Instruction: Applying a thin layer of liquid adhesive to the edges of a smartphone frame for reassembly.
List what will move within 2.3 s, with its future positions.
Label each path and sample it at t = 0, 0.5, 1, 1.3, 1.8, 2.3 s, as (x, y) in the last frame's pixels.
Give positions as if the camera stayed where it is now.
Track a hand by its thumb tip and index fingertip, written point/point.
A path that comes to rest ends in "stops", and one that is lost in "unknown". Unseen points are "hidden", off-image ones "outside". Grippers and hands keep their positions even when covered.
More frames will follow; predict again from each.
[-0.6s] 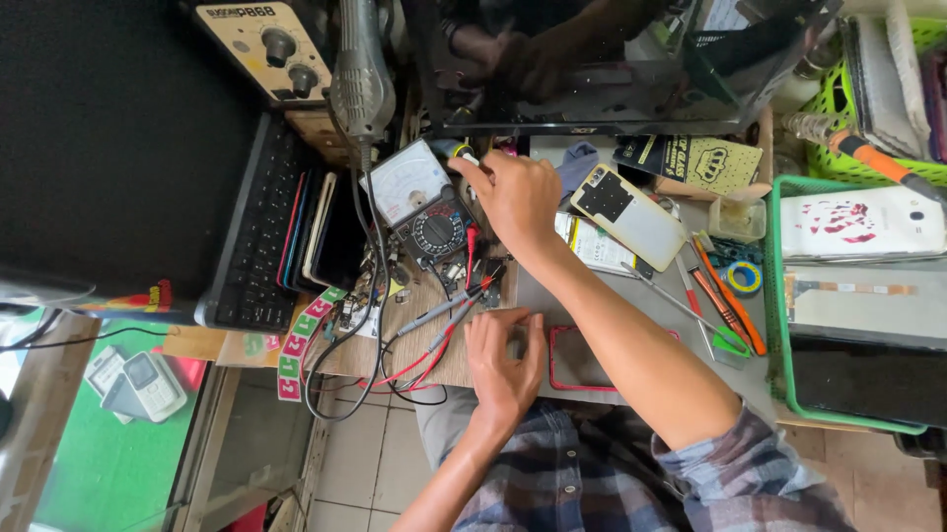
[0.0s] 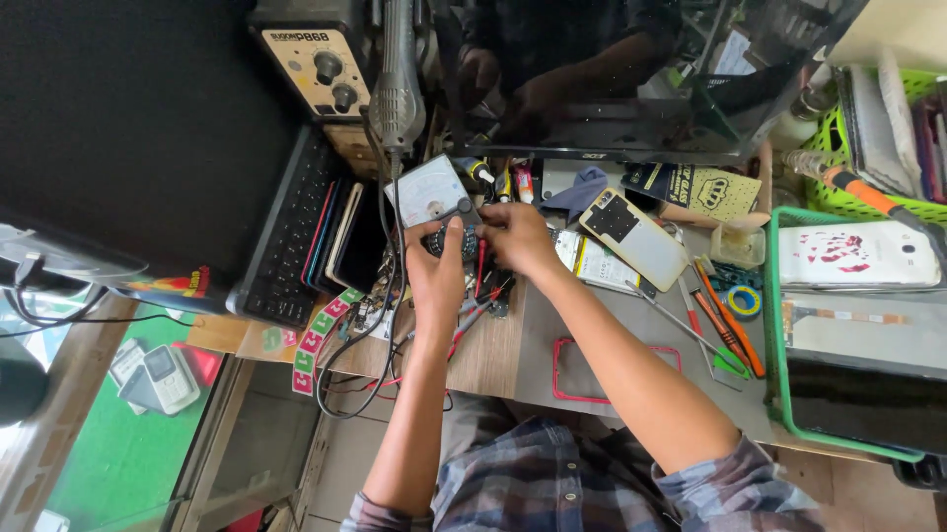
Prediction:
analog multimeter with probe leads: (438, 211) (435, 187) stops
left hand: (461, 223)/(440, 224) (430, 230)/(430, 218) (439, 235)/(433, 219) (439, 226)/(435, 215) (433, 226)/(436, 213) (491, 291)/(488, 263)
right hand: (476, 228)/(477, 211) (474, 210)/(475, 191) (473, 212)/(473, 195) (474, 208)/(472, 189) (471, 212)/(468, 192) (532, 226)/(528, 206)

